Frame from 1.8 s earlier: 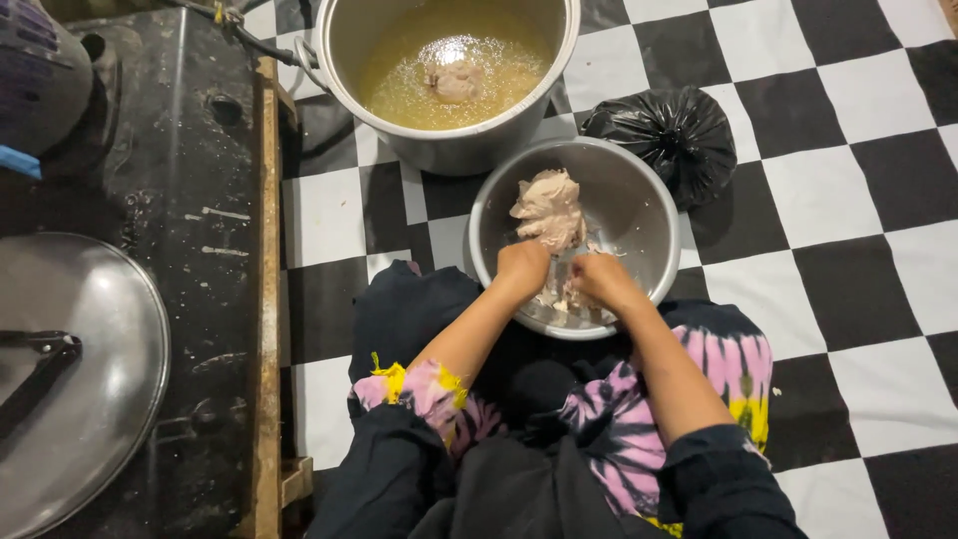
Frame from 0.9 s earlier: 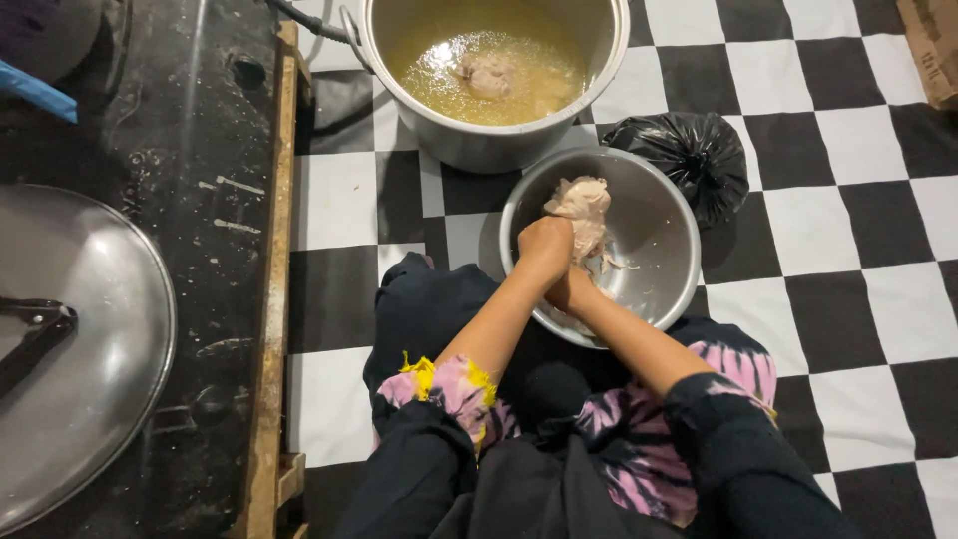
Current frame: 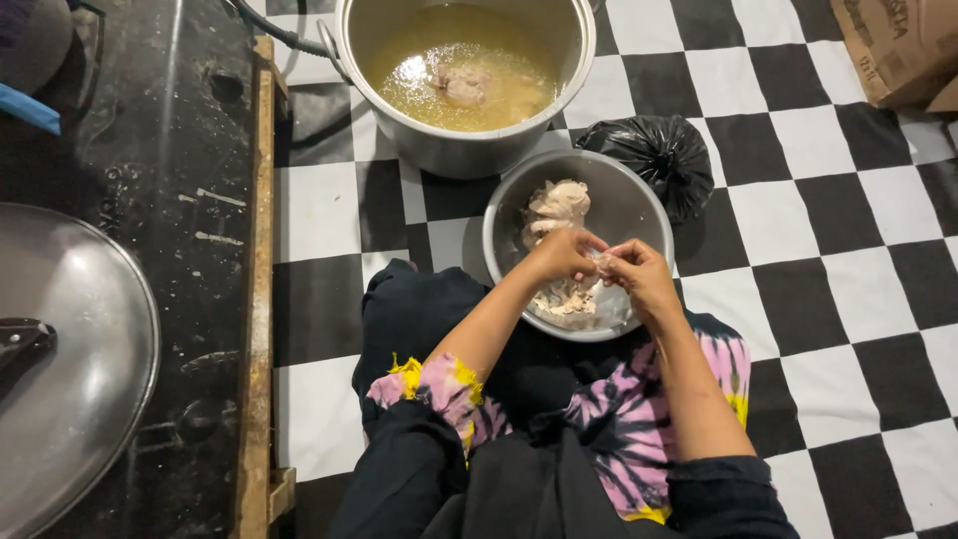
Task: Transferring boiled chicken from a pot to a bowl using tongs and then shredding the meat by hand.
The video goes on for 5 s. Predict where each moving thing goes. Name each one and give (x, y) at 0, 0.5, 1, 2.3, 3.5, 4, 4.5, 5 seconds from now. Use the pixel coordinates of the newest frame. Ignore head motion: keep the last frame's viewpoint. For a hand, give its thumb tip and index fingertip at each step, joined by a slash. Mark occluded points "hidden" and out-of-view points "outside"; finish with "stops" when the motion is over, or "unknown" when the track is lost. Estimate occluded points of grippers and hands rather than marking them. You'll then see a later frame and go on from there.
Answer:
small strip of chicken meat: (599, 260) (591, 249) (593, 242) (588, 241) (585, 248) hidden hidden hidden
left hand: (594, 276)/(605, 250) (595, 257)/(602, 225) (596, 242)/(598, 216) (590, 250)/(595, 207) (584, 254)/(600, 188) (551, 257)/(552, 261) (554, 260)/(552, 266) (529, 247)/(530, 255)
right hand: (605, 261)/(610, 254) (591, 262)/(596, 246) (597, 251)/(603, 244) (596, 248)/(599, 245) (589, 261)/(588, 249) (579, 274)/(578, 275) (560, 285)/(560, 282) (588, 282)/(583, 280)

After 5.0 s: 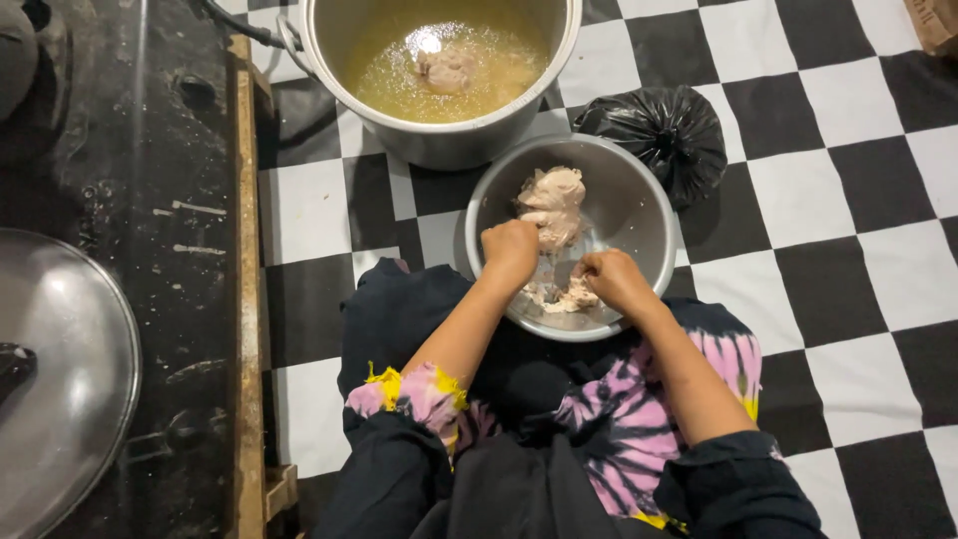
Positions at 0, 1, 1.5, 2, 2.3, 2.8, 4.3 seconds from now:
large piece of boiled chicken: (551, 208) (558, 204) (572, 220) (565, 210) (556, 205) (573, 220) (566, 234)
left hand: (521, 241)/(523, 249) (544, 215)/(539, 192) (564, 218)/(535, 198) (541, 218)/(529, 173) (540, 204)/(515, 154) (554, 191)/(545, 195) (541, 204)/(540, 182)
right hand: (584, 277)/(579, 274) (546, 241)/(575, 184) (592, 219)/(611, 187) (596, 211)/(607, 177) (599, 200)/(595, 171) (602, 194)/(600, 187) (603, 241)/(599, 218)

